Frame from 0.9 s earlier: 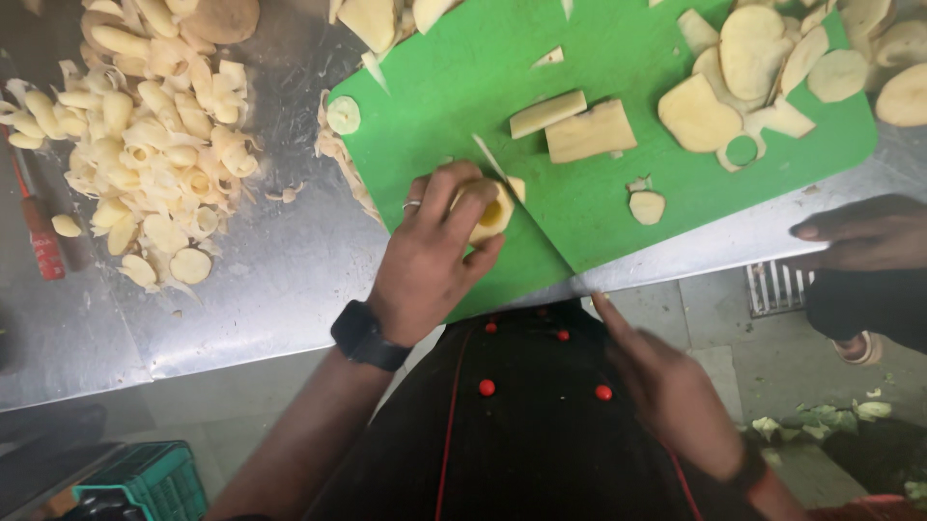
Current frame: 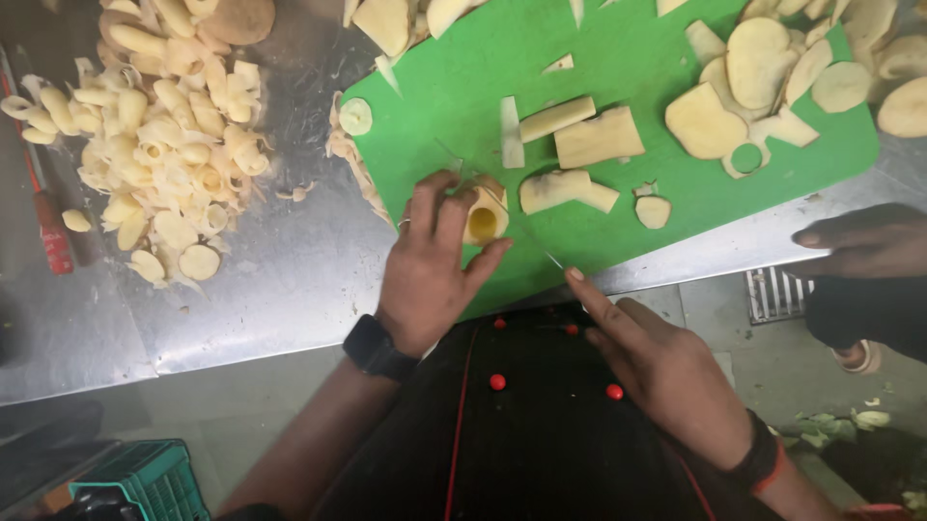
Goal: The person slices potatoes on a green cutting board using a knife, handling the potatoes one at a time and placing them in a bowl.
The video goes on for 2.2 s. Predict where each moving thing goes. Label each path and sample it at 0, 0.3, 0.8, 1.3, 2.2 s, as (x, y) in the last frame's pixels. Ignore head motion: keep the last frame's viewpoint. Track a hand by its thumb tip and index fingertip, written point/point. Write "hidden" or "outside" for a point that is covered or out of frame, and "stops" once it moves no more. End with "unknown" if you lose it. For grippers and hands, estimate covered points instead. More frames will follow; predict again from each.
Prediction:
peeled potato with a hollow center: (484, 217) (482, 215) (478, 222) (470, 226) (466, 234)
left hand: (509, 251)/(480, 192) (498, 239)/(477, 191) (497, 240)/(470, 194) (491, 247)/(463, 202) (481, 251)/(452, 209)
right hand: (591, 342)/(580, 268) (605, 353)/(586, 283) (603, 348)/(579, 277) (595, 352)/(571, 282) (617, 360)/(585, 290)

